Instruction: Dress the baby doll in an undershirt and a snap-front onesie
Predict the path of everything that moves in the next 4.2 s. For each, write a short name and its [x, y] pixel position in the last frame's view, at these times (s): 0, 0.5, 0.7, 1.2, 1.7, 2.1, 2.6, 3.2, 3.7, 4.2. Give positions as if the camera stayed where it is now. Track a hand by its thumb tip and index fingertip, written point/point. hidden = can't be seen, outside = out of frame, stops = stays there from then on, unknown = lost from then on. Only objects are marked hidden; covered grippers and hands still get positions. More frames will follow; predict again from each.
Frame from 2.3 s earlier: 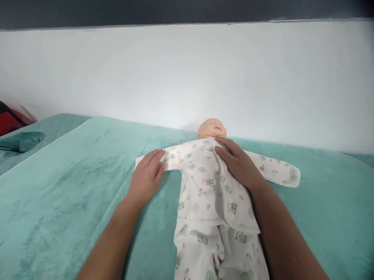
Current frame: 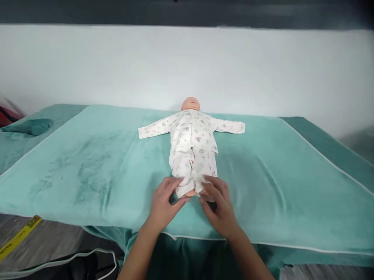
white printed baby shirt: [192, 130] [192, 130] [192, 130] [192, 130] [192, 130] [192, 130] [192, 130] [187, 122] stops
left hand: [188, 198]/[186, 181] [186, 195]/[185, 188] [182, 193]/[180, 188] [175, 197]/[173, 187] [168, 204]/[170, 196] [166, 205]/[168, 200] [167, 154]/[166, 148] [178, 139]/[175, 131] [168, 139]/[168, 144] [171, 138]/[173, 135]
right hand: [205, 200]/[202, 186] [193, 195]/[189, 187] [189, 189]/[186, 189] [188, 210]/[184, 213] [216, 200]/[213, 197] [218, 216]/[215, 216] [221, 145]/[222, 141] [204, 132]/[202, 126] [206, 147]/[204, 141] [212, 131]/[215, 125]

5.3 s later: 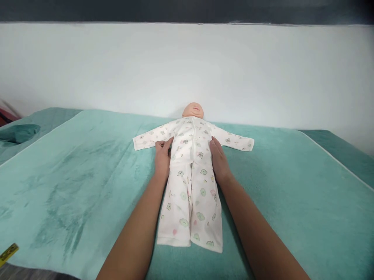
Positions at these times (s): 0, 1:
left hand: [174, 146]/[171, 144] [164, 159]/[169, 155]
right hand: [212, 141]/[212, 136] [211, 157]/[206, 151]

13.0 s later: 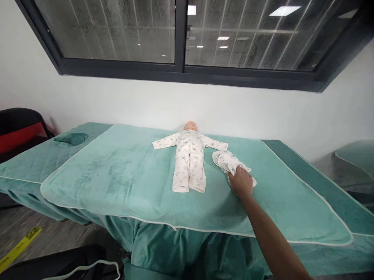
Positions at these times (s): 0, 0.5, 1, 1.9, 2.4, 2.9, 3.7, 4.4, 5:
white onesie with teal print: [232, 165] [232, 165] [232, 164] [212, 143] stops
right hand: [231, 173]/[236, 168] [231, 173]/[236, 168] [232, 174]/[237, 165] [192, 130]/[191, 128] [192, 130]/[190, 129] [193, 128]/[191, 128] [190, 127]/[191, 133] [192, 127]/[190, 130] [193, 127]/[191, 129]

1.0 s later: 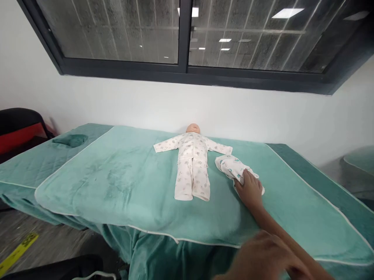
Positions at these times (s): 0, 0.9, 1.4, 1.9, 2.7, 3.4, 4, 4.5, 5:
white onesie with teal print: [237, 170] [217, 148] stops
left hand: outside [188, 135]/[192, 131] [188, 135]/[192, 131] [188, 134]/[193, 132] [190, 138]/[194, 137] [190, 138]/[194, 137] [190, 137]/[193, 137] [192, 144]/[194, 142] [194, 143]/[192, 145]
right hand: [237, 180]/[242, 171] [195, 132]/[193, 131] [194, 133]/[192, 132] [196, 130]/[194, 130] [193, 130]/[193, 135] [194, 130]/[193, 132] [195, 130]/[193, 132] [194, 137]/[193, 141] [195, 135]/[193, 138]

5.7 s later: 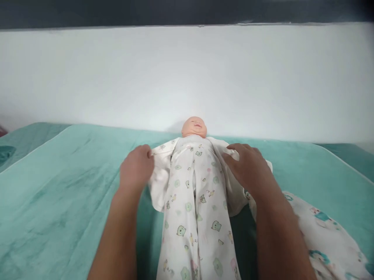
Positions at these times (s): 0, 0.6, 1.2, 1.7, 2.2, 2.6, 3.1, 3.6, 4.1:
baby doll: [194, 128] [193, 130] [193, 130] [207, 130] [210, 128] [204, 129] [198, 128] stops
white printed baby shirt: [165, 170] [162, 173] [160, 176] [165, 178] [167, 176] [165, 176] [164, 170] stops
left hand: [147, 159]/[146, 163] [155, 153]/[156, 149] [151, 153]/[152, 153] [150, 157]/[156, 148] [154, 162]/[159, 152] [154, 154]/[154, 150] [145, 156]/[149, 148] [219, 155]/[220, 154] [221, 156]/[220, 152]
right hand: [226, 154]/[226, 150] [188, 164]/[187, 148] [158, 157]/[165, 154] [171, 149]/[175, 147] [175, 144]/[177, 142] [171, 144]/[171, 140] [224, 158]/[220, 147] [224, 152]/[219, 145] [230, 149]/[227, 144]

